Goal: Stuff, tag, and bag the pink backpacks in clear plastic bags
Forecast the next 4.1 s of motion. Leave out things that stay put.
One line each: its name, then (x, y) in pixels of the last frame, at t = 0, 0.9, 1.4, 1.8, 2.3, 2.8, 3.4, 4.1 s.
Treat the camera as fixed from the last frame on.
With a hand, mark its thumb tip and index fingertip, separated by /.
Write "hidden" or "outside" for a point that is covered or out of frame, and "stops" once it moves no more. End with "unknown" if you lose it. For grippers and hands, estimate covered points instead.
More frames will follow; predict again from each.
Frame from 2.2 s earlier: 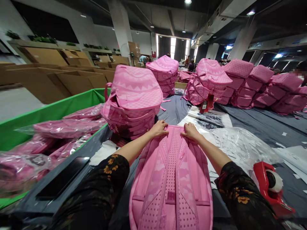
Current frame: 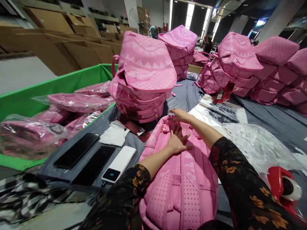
pink backpack: (179, 176) (181, 160) (180, 151) (184, 150) (180, 148) (181, 172) (182, 174) (183, 163)
left hand: (192, 146)/(191, 133) (189, 135)/(185, 128) (190, 160)/(185, 160) (187, 161)/(186, 162) (183, 156)/(182, 143) (184, 183)/(180, 158) (190, 144)/(189, 132) (190, 144)/(189, 132)
right hand: (174, 119)/(171, 114) (174, 118)/(173, 114) (181, 139)/(182, 132) (182, 141)/(179, 136) (175, 185)/(174, 186) (187, 143)/(183, 137) (205, 122)/(203, 120) (218, 113)/(216, 116)

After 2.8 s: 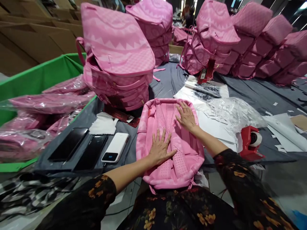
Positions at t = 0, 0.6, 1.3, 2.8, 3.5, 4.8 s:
pink backpack: (169, 142) (171, 144) (171, 136) (168, 154) stops
clear plastic bag: (204, 91) (204, 91) (202, 91) (171, 104) (176, 102) (168, 117)
left hand: (175, 153)/(170, 135) (177, 123)/(176, 113) (177, 123)/(176, 113) (144, 112)/(148, 110) (141, 110)/(138, 109) (134, 129)/(136, 131)
right hand: (174, 121)/(170, 117) (189, 102)/(188, 100) (201, 92)/(200, 95) (195, 110)/(193, 111) (207, 108)/(209, 111) (202, 131)/(197, 126)

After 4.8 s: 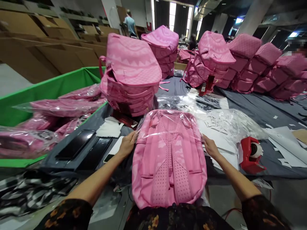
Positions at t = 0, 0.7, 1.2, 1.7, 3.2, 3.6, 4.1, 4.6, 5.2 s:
pink backpack: (169, 160) (170, 156) (174, 125) stops
clear plastic bag: (170, 121) (170, 157) (173, 130) (170, 132) (170, 132) (172, 131) (181, 133) (173, 136) (174, 134)
right hand: (202, 137)/(197, 133) (206, 190)/(204, 197) (202, 144)/(200, 145) (190, 171)/(191, 166) (194, 191)/(190, 187) (212, 176)/(212, 167) (220, 150)/(216, 143) (215, 169)/(214, 172) (221, 168)/(226, 172)

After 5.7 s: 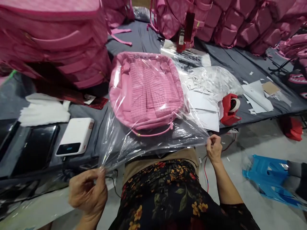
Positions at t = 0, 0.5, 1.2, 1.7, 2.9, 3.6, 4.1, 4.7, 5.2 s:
clear plastic bag: (149, 107) (155, 106) (150, 106) (149, 102) (152, 97) (146, 97) (149, 96) (144, 96) (145, 96)

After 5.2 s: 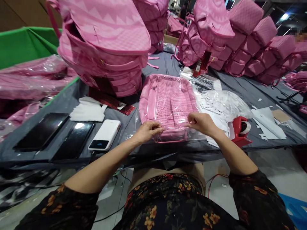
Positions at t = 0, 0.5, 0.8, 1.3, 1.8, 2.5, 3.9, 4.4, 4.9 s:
pink backpack: (168, 106) (171, 105) (171, 105) (168, 106) (165, 107) (169, 106) (179, 108) hidden outside
clear plastic bag: (168, 109) (171, 107) (171, 108) (167, 109) (164, 109) (170, 108) (179, 110) hidden outside
pink backpack: (105, 32) (105, 32) (105, 32) (105, 32) (105, 32) (105, 32) (105, 32) (105, 32) outside
left hand: (166, 128)/(160, 133) (149, 128)/(148, 129) (151, 126)/(151, 126) unknown
right hand: (183, 124)/(187, 121) (178, 133)/(182, 126) (231, 122)/(232, 124) (246, 133)/(246, 140) (251, 141)/(252, 147) (158, 125)/(161, 123) unknown

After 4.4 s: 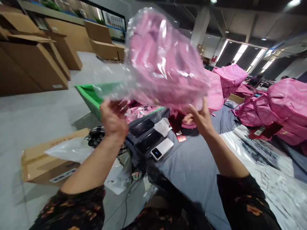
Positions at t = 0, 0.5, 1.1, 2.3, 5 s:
pink backpack: (166, 64) (138, 106) hidden hidden hidden
clear plastic bag: (162, 66) (138, 107) hidden hidden hidden
pink backpack: (212, 89) (211, 93) outside (284, 203) (249, 192)
white paper sheet: hidden (265, 216) (265, 216) (265, 216) (274, 220)
left hand: (115, 102)/(125, 101) (194, 124)/(195, 120) (230, 204)/(216, 205) (232, 151)/(227, 151) (241, 171)/(245, 183)
right hand: (178, 116)/(179, 107) (193, 173)/(189, 173) unknown

